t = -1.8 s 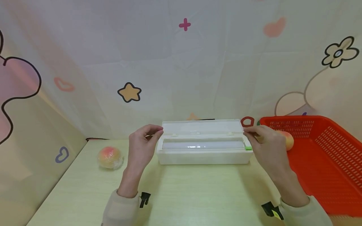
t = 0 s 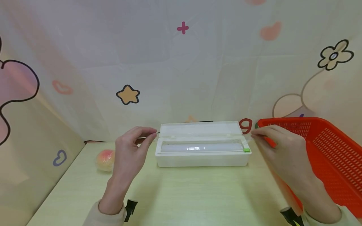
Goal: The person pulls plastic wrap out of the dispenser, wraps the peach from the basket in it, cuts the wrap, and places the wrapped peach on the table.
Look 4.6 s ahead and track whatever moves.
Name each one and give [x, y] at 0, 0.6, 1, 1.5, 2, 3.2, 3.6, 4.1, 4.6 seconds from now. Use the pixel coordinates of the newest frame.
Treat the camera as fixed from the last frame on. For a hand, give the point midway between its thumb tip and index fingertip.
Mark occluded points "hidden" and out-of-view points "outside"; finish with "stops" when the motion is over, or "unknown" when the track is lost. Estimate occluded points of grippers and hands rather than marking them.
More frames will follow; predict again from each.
clear plastic wrap sheet: [204, 139] [204, 139] [204, 140] [205, 141] [205, 145] [207, 157] [207, 159] [206, 166] [204, 172]
left hand: [159, 134] [158, 132] [157, 132] [155, 134] [153, 140] [157, 154] [160, 156] [165, 164] [168, 177]
right hand: [249, 134] [253, 134] [256, 134] [260, 136] [264, 141] [264, 161] [257, 162] [250, 171] [243, 182]

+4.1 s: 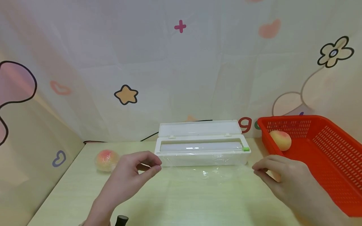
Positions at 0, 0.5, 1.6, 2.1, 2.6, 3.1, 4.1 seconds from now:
clear plastic wrap sheet: [205, 166] [203, 172] [203, 187] [202, 192] stops
left hand: [163, 165] [167, 177] [168, 203] [165, 213] [170, 205] [169, 207] [177, 182]
right hand: [249, 170] [242, 181] [239, 208] [241, 203] [242, 195] [243, 186] [263, 160]

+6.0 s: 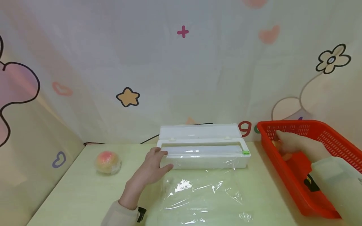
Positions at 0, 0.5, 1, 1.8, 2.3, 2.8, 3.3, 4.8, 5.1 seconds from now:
yellow-pink peach: hidden hidden [294, 151] [261, 142] [238, 163] [224, 184] [210, 199] [209, 204] [209, 204]
clear plastic wrap sheet: [204, 196] [204, 196] [204, 196] [204, 196] [204, 196] [204, 196] [204, 196] [204, 196] [209, 184]

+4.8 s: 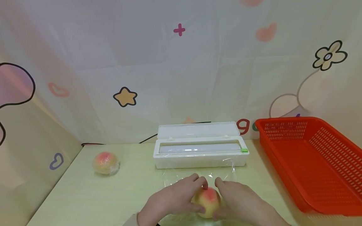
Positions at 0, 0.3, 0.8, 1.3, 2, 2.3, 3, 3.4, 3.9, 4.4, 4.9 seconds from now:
yellow-pink peach: [208, 202] [208, 202] [208, 200] [208, 194] [208, 191] [208, 189] [204, 182] [202, 182] [202, 180] [203, 177] [204, 173]
clear plastic wrap sheet: [201, 182] [208, 184] [213, 181] [210, 179] [208, 176] [208, 173] [207, 168] [205, 168] [204, 168] [203, 167] [202, 162]
left hand: [204, 197] [205, 196] [208, 199] [208, 198] [204, 184] [204, 181] [203, 176] [200, 176] [200, 171] [198, 178] [197, 174]
right hand: [213, 197] [232, 210] [233, 207] [223, 198] [224, 192] [228, 190] [210, 197] [206, 185] [206, 179] [204, 165] [203, 159]

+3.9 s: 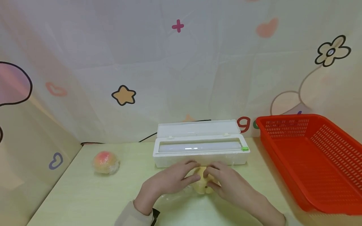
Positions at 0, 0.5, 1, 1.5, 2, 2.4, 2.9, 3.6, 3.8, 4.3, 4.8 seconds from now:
yellow-pink peach: [203, 180] [204, 176] [204, 172] [204, 170] [206, 168] [206, 168] [206, 166] [205, 164] [205, 163] [205, 163] [202, 162]
clear plastic wrap sheet: [203, 169] [202, 167] [202, 164] [202, 163] [204, 162] [204, 162] [207, 162] [208, 162] [208, 162] [208, 162] [202, 160]
left hand: [200, 170] [198, 177] [197, 173] [200, 171] [202, 166] [202, 163] [201, 162] [200, 160] [201, 159] [200, 156] [200, 156]
right hand: [206, 178] [204, 164] [203, 158] [204, 156] [205, 152] [208, 153] [216, 156] [229, 164] [228, 163] [234, 158] [204, 163]

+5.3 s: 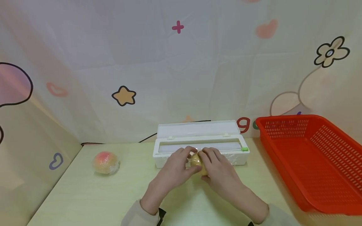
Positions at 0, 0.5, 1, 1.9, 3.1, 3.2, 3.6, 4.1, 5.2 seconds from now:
yellow-pink peach: [200, 163] [201, 162] [200, 160] [200, 156] [199, 151] [200, 150] [199, 147] [199, 144] [198, 142]
clear plastic wrap sheet: [197, 159] [194, 160] [190, 160] [195, 156] [193, 152] [192, 152] [186, 151] [186, 147] [186, 146]
left hand: [198, 156] [185, 156] [179, 157] [194, 153] [197, 148] [196, 147] [166, 135] [162, 150] [167, 149]
right hand: [201, 162] [201, 159] [200, 158] [199, 154] [199, 153] [200, 152] [199, 149] [198, 145] [199, 139]

